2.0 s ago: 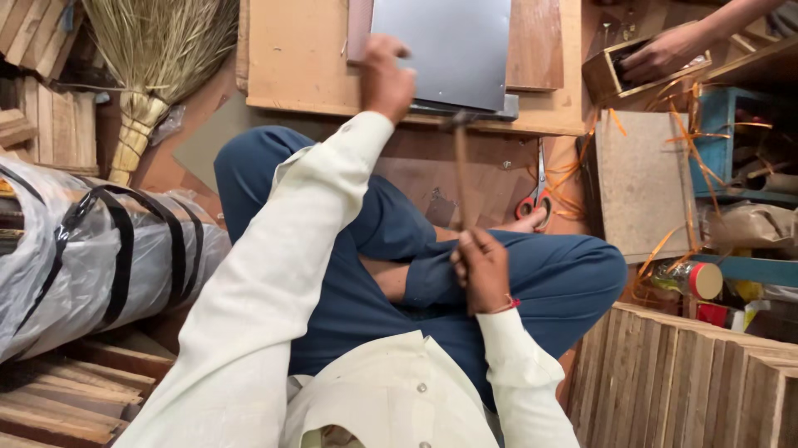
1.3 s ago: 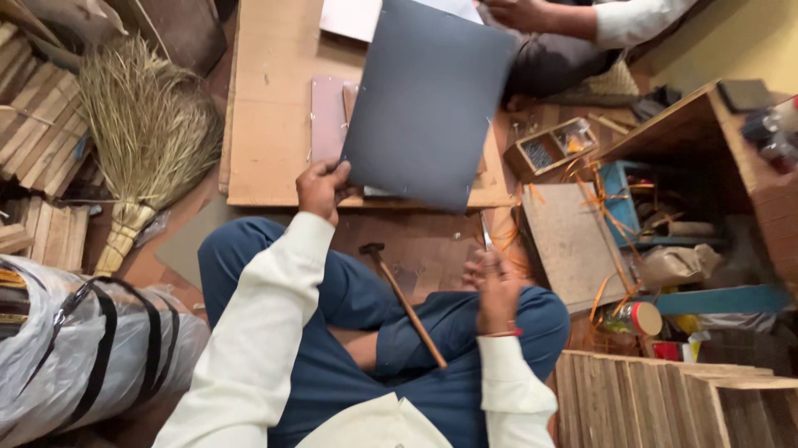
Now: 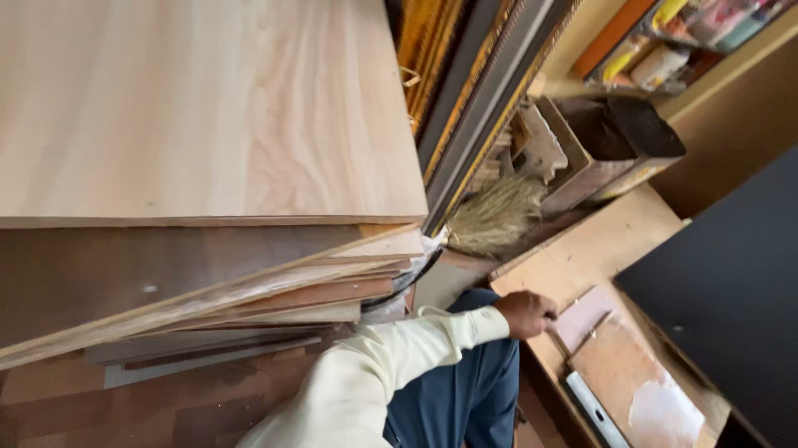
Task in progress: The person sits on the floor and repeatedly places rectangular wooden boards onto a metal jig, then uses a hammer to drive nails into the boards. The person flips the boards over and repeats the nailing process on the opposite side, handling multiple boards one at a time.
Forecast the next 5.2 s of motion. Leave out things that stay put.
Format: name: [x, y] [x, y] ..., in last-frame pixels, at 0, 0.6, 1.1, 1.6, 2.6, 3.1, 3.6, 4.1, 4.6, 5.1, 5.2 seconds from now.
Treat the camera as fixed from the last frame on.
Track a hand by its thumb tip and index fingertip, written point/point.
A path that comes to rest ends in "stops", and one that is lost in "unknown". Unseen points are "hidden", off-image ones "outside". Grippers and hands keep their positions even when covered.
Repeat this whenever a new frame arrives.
dark gray board: hidden [220, 140] [233, 170] hidden hidden hidden hidden hidden hidden hidden hidden
rectangular wooden frame: hidden hidden hidden outside outside outside [576, 446] [632, 412] [590, 379] stops
left hand: [556, 324]/[553, 317] [548, 336]/[547, 331] [527, 354]/[526, 347] [476, 369]/[465, 346] outside [542, 382]/[548, 389] [577, 320]/[590, 355] [547, 354]/[547, 358] [521, 329]/[518, 332] stops

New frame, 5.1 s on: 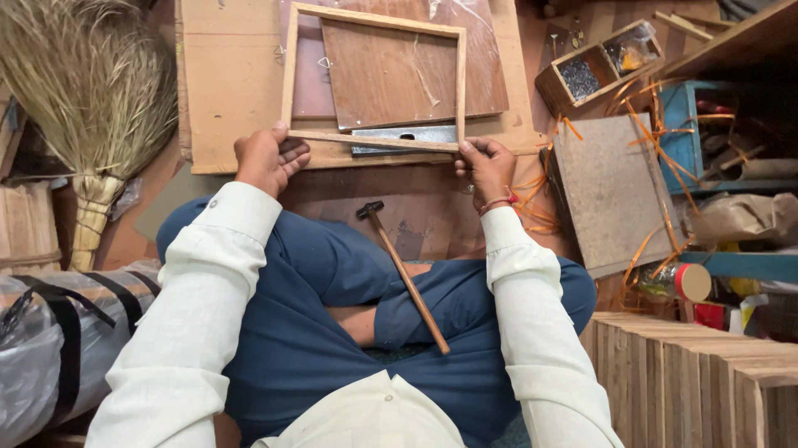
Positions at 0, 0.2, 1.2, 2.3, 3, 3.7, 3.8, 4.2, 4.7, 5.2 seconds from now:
rectangular wooden frame: [375, 78] [375, 75] [364, 70] [371, 70] [421, 77] [458, 83] [460, 81] hidden hidden hidden
pale wood-grain board: hidden hidden hidden [576, 105] [384, 73] [365, 72] [367, 71] [373, 70] stops
left hand: [280, 123]/[288, 131] [282, 120]/[288, 128] [267, 129]/[275, 125] [285, 88]/[294, 90] [274, 100]/[275, 87] [286, 119]/[269, 95] [292, 125]/[274, 99] [293, 128]/[280, 101] stops
right hand: [464, 143]/[465, 142] [465, 139]/[465, 137] [568, 258]/[611, 252] [699, 196]/[687, 175] [466, 173]/[465, 158] [445, 141]/[457, 122] [446, 147]/[456, 126] [458, 139]/[461, 129] stops

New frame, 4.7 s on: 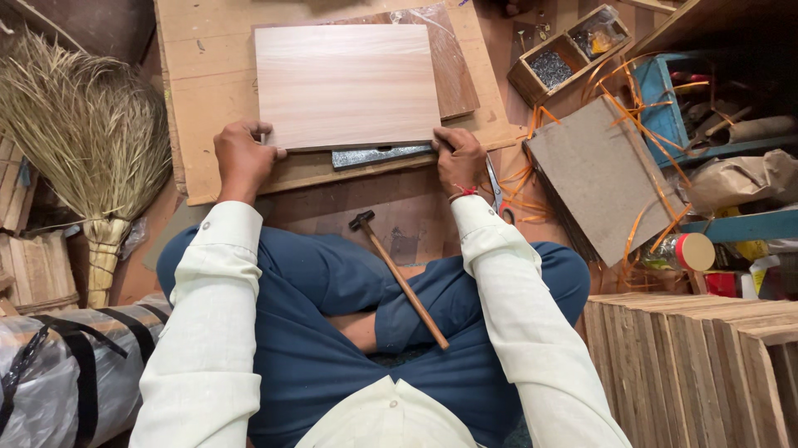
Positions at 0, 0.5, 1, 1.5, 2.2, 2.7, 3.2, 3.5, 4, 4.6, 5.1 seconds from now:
wooden-handled hammer: [400, 279] [400, 279] [400, 279] [400, 279] [400, 279] [400, 279] [400, 279] [400, 279] [397, 275] [448, 194] [444, 187]
pale wood-grain board: [347, 87] [346, 85] [345, 86] [342, 88] [341, 117] [337, 102] [335, 87] [335, 85] [334, 89] stops
left hand: [281, 151]/[267, 128] [284, 152]/[267, 128] [285, 152]/[267, 127] [282, 154]/[264, 130] [417, 225]/[419, 224] [420, 223]/[418, 223] [397, 122]/[404, 122] [412, 129]/[416, 128] stops
right hand: [436, 141]/[437, 130] [443, 141]/[440, 131] [439, 140]/[439, 129] [441, 140]/[436, 132] [439, 141]/[434, 132] [426, 140]/[426, 133] [427, 151]/[425, 132] [428, 153]/[428, 131] [398, 281]/[397, 265] [453, 243]/[459, 223] [453, 231]/[461, 212]

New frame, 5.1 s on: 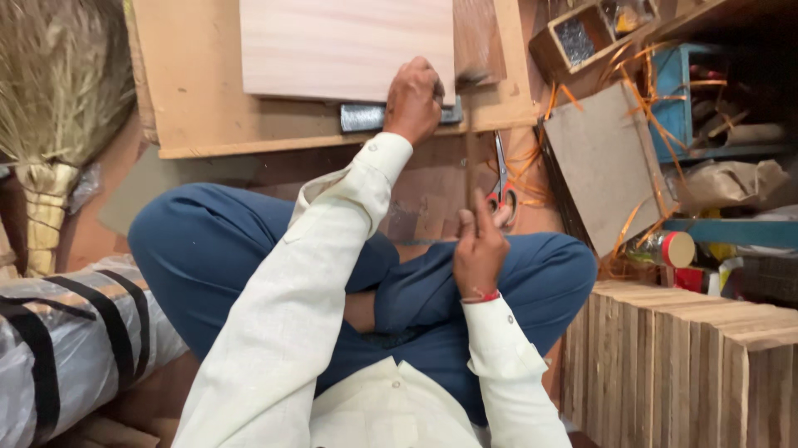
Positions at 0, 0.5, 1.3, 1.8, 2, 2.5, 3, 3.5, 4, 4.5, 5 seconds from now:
wooden-handled hammer: [471, 168] [497, 149] [478, 159] [466, 170] [463, 168] [455, 174] [455, 171] [454, 169] [454, 170] [454, 175] [458, 177]
pale wood-grain board: [348, 37] [347, 37] [350, 36] [350, 31] [353, 31] [396, 58] [405, 96] [405, 96] [405, 96] [397, 66] [390, 63]
left hand: [430, 93]/[437, 98] [419, 86]/[424, 89] [421, 86]/[427, 88] [350, 98]/[335, 65] [289, 85]/[272, 64] [328, 106]/[315, 81] [416, 192]/[417, 189] [423, 194]/[425, 192] [394, 96]/[411, 98] [409, 95]/[413, 97] [406, 96]/[415, 100]
right hand: [465, 213]/[475, 193] [484, 208]/[496, 188] [475, 208]/[486, 189] [467, 206]/[472, 194] [463, 203]/[467, 193] [457, 206]/[457, 197] [457, 209]/[450, 209] [455, 209]/[449, 205] [454, 206]/[449, 204] [454, 211]/[450, 217] [459, 218]/[463, 207]

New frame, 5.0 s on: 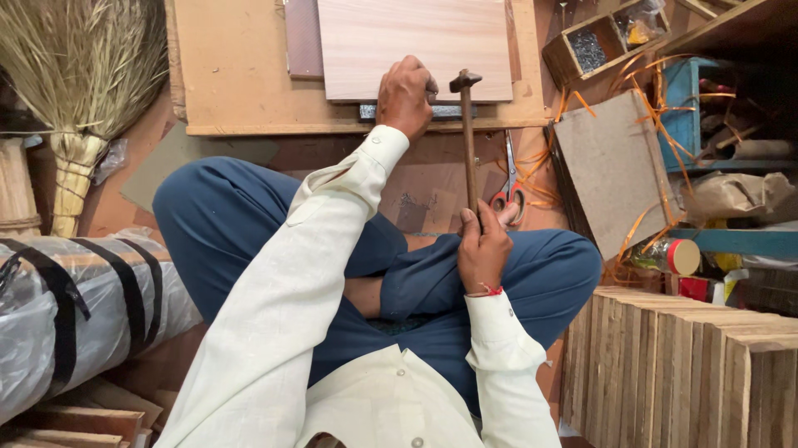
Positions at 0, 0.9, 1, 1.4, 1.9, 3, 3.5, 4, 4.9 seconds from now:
wooden-handled hammer: [470, 164] [470, 150] [492, 154] [451, 157] [471, 168] [470, 169] [463, 167] [458, 169] [425, 169]
pale wood-grain board: [415, 37] [405, 32] [404, 43] [404, 27] [467, 89] [467, 89] [467, 89] [440, 58] [424, 59]
left hand: [422, 92]/[430, 95] [409, 89]/[415, 91] [413, 86]/[415, 89] [412, 86]/[416, 90] [352, 97]/[356, 84] [412, 197]/[413, 198] [409, 164]/[420, 162] [371, 87]/[376, 91] [374, 97]/[379, 97]
right hand: [468, 209]/[472, 199] [473, 206]/[485, 189] [479, 207]/[493, 189] [464, 206]/[473, 188] [468, 203]/[472, 198] [460, 203]/[457, 208] [458, 200]/[458, 199] [457, 201]/[458, 199] [439, 208]/[442, 189]

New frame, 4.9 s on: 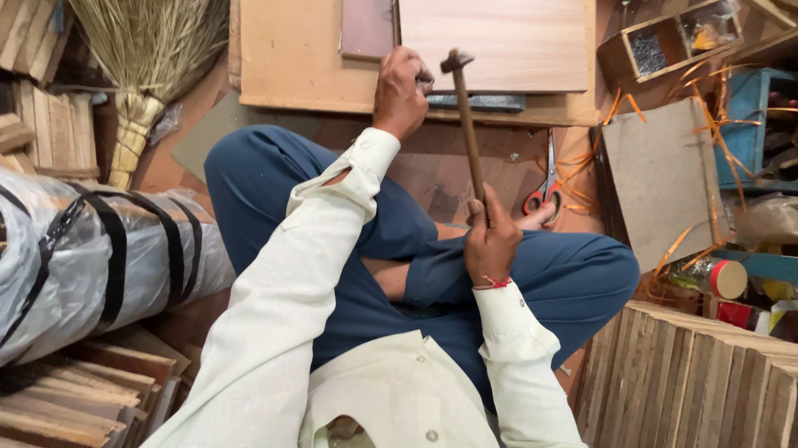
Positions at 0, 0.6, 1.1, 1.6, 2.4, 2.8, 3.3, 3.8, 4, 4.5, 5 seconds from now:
wooden-handled hammer: [473, 152] [466, 153] [504, 140] [467, 150] [448, 242] stops
pale wood-grain board: [494, 32] [489, 29] [478, 27] [480, 27] [583, 42] [616, 49] [484, 93] [492, 23] [492, 30] [455, 37] [443, 69]
left hand: [421, 84]/[426, 83] [414, 66]/[399, 58] [415, 71]/[405, 65] [416, 69]/[405, 62] [472, 114]/[466, 110] [437, 53]/[437, 40] [356, 24]/[351, 12] [367, 56]/[365, 56] [365, 55]/[361, 52] [335, 39]/[331, 37] [322, 46]/[318, 52]
right hand: [475, 199]/[481, 180] [474, 198]/[477, 185] [490, 197]/[502, 176] [477, 202]/[485, 188] [479, 189]/[479, 179] [532, 148]/[531, 137] [582, 131]/[571, 120] [534, 125]/[545, 110] [527, 130]/[551, 115] [521, 93]/[530, 78] [522, 84]/[531, 81]

